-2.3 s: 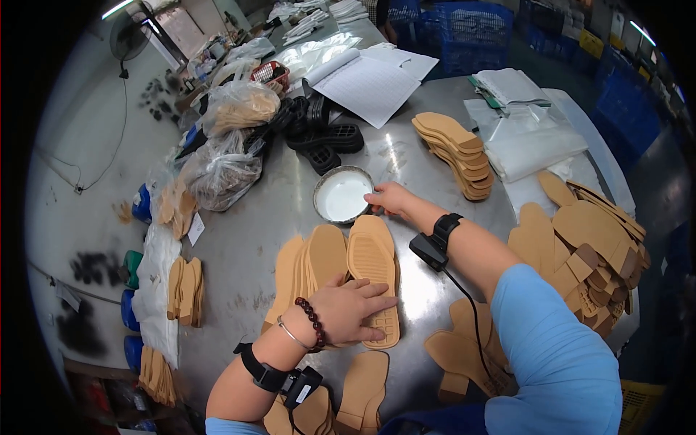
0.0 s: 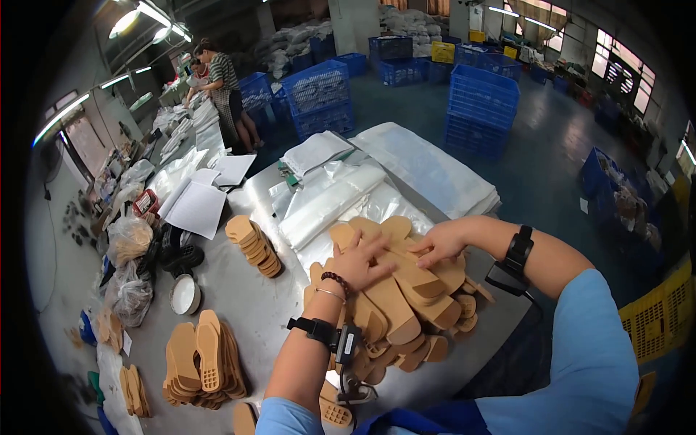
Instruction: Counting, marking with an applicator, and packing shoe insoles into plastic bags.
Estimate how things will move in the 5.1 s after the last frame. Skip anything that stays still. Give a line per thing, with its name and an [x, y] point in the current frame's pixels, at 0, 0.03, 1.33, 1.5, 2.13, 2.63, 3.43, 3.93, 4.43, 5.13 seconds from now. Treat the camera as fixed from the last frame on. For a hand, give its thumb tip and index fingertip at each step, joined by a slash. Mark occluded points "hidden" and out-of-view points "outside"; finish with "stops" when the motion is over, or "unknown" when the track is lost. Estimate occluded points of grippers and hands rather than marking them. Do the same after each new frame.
clear plastic bag: hidden hidden [371, 214] [367, 217] [337, 176] [300, 244] [198, 433] outside outside outside
left hand: [388, 259]/[383, 234] [389, 263]/[384, 239] [402, 283]/[399, 257] [397, 284]/[392, 258] [397, 278]/[391, 251] [298, 258]/[284, 225] outside outside unknown
right hand: [418, 266]/[414, 254] [415, 257]/[411, 248] [391, 192]/[387, 182] [388, 213]/[386, 208] [350, 124]/[355, 125] [375, 305]/[373, 297] [249, 428]/[239, 415] outside [257, 342]/[271, 334] outside/[180, 413]

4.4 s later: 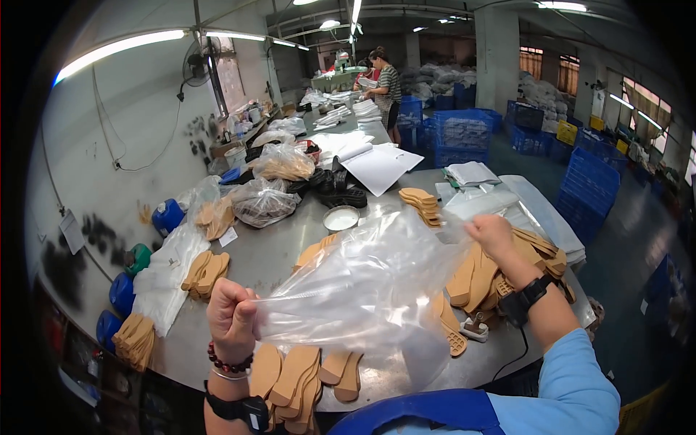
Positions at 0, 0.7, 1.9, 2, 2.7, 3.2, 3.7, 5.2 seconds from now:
clear plastic bag: [364, 294] [382, 279] [341, 262] [338, 256] [336, 257] [341, 267] [350, 276] [359, 337]
bunch of stacked tan soles: [324, 259] [324, 259] [324, 259] [324, 259] [324, 259] [324, 259] [324, 259] [359, 282]
left hand: [252, 308]/[249, 306] [271, 334]/[278, 312] [299, 291]/[304, 287] [291, 289]/[295, 284] [271, 296]/[278, 290] [289, 292]/[291, 290] [299, 284]/[301, 284] [317, 269]/[333, 257]
right hand: [460, 234]/[472, 231] [490, 232]/[467, 205] [393, 261]/[393, 267] [394, 259]/[391, 265] [392, 256]/[381, 257] [390, 267]/[387, 269] [384, 264]/[382, 266] [415, 266]/[409, 269]

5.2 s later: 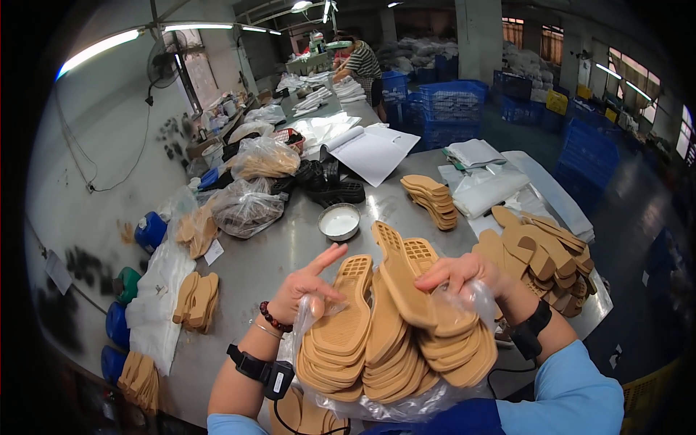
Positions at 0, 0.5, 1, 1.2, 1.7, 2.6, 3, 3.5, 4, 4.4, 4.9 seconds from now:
clear plastic bag: [402, 400] [426, 417] [465, 373] [460, 361] [422, 355] outside outside [467, 434] [462, 427] [429, 422] [424, 392]
bunch of stacked tan soles: [389, 326] [400, 366] [407, 369] [408, 370] [404, 375] outside outside outside stops
left hand: [331, 314]/[348, 292] [370, 352]/[368, 312] [400, 381]/[405, 329] [398, 369]/[398, 323] [328, 421]/[308, 406] outside outside/[488, 425] outside/[427, 418] [401, 382]/[405, 384] [394, 384]/[384, 383] [341, 421]/[348, 402]
right hand: [460, 301]/[450, 301] [446, 408]/[446, 403] [475, 314]/[472, 313] [454, 263]/[458, 261] [514, 250]/[523, 255] [620, 267]/[659, 230] outside/[482, 369] [374, 428]/[366, 416] [428, 429]/[418, 408] [374, 390]/[375, 376] [425, 292]/[413, 293]

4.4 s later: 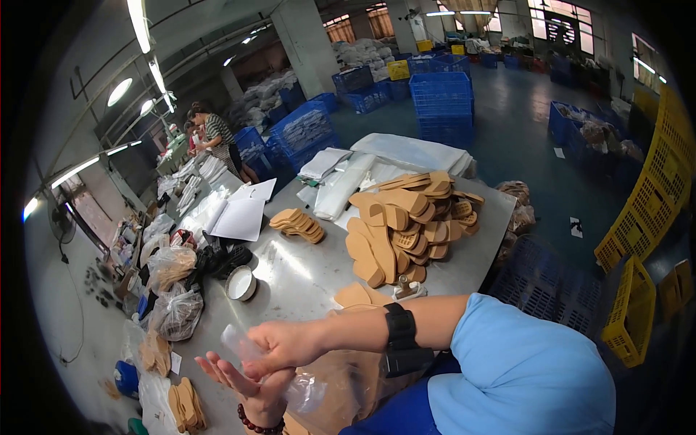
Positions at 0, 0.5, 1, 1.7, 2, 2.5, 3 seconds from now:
clear plastic bag: [332, 389] [337, 372] [347, 352] [339, 374] [339, 373] [411, 254] [528, 126]
bunch of stacked tan soles: [343, 391] [343, 391] [343, 391] [343, 391] [350, 356] [524, 125] [538, 151]
left hand: [274, 367]/[270, 370] [269, 414]/[274, 401] [290, 359]/[291, 341] [295, 398]/[267, 374] [295, 411]/[263, 400] [324, 357]/[306, 336] [349, 326]/[339, 316]
right hand: [248, 371]/[269, 370] [289, 297]/[288, 303] [288, 351]/[283, 361] [315, 375]/[303, 369] [289, 359]/[291, 354] [375, 212]/[380, 199] [512, 64]/[516, 63]

